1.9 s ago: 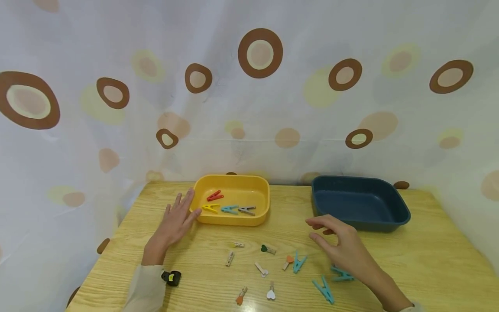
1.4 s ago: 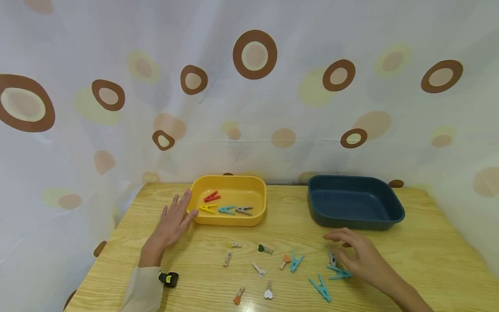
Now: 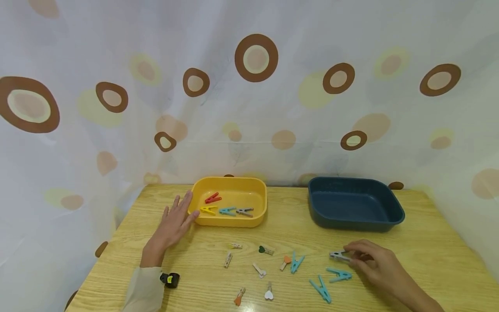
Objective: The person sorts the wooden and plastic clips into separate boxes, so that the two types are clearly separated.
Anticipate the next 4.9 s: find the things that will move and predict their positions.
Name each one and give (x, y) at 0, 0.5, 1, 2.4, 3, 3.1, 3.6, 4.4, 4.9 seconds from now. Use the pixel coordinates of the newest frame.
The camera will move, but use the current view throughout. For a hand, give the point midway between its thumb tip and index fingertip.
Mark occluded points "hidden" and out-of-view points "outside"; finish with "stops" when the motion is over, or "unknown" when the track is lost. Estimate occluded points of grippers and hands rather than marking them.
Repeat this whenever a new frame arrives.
gray plastic clip: (339, 256) (320, 245) (310, 244) (259, 211) (237, 197) (235, 194) (225, 192) (232, 201) (232, 201)
right hand: (348, 251) (329, 241) (320, 240) (272, 210) (249, 195) (246, 193) (236, 189) (255, 196) (285, 215)

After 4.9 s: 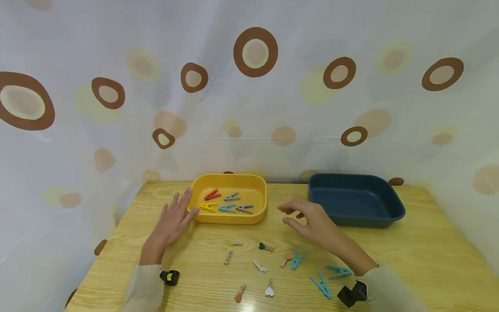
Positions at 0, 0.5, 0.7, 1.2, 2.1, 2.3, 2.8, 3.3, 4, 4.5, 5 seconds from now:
light blue plastic clip: (340, 271) (340, 271) (340, 271) (340, 271) (341, 271) (340, 270) (329, 258) (313, 242) (291, 218) (276, 209) (260, 197)
right hand: (285, 212) (308, 231) (318, 239) (335, 257) (342, 266) (340, 264) (330, 254) (316, 240) (295, 217) (281, 207) (266, 195)

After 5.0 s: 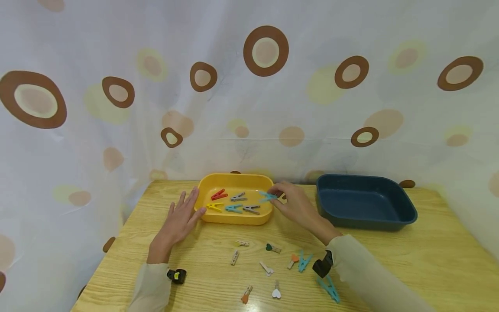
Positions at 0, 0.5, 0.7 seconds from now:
light blue plastic clip: (268, 198) (256, 192) (253, 191)
right hand: (273, 196) (261, 191) (258, 190)

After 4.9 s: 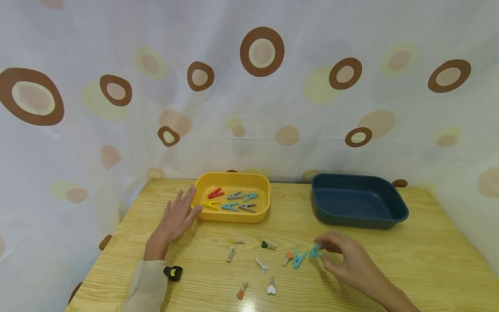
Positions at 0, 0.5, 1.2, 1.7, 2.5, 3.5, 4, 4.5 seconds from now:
light blue plastic clip: (316, 251) (304, 234) (294, 227) (280, 219) (254, 197) (232, 181) (227, 185) (233, 189)
right hand: (320, 245) (310, 231) (299, 221) (288, 213) (268, 195) (244, 180) (238, 183) (241, 179)

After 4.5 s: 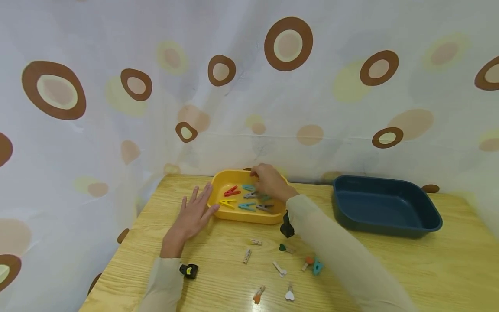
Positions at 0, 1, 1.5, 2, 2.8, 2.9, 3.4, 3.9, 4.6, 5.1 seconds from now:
light blue plastic clip: (317, 267) (317, 267) (317, 267) (317, 267) (321, 267) (320, 265) (315, 254) (300, 225) (281, 198) (259, 195)
right hand: (258, 178) (295, 202) (315, 226) (324, 247) (325, 254) (325, 253) (325, 248) (311, 225) (292, 197) (264, 195)

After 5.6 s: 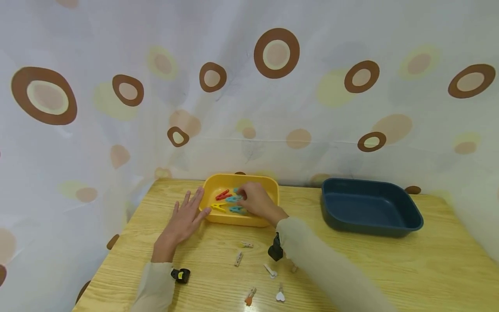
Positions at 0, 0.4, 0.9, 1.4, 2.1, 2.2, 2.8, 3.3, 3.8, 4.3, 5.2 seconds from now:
right hand: (243, 197) (240, 198) (242, 196) (255, 189) (297, 200) (304, 201) (346, 205) (381, 200) (401, 203) (407, 207) (408, 209)

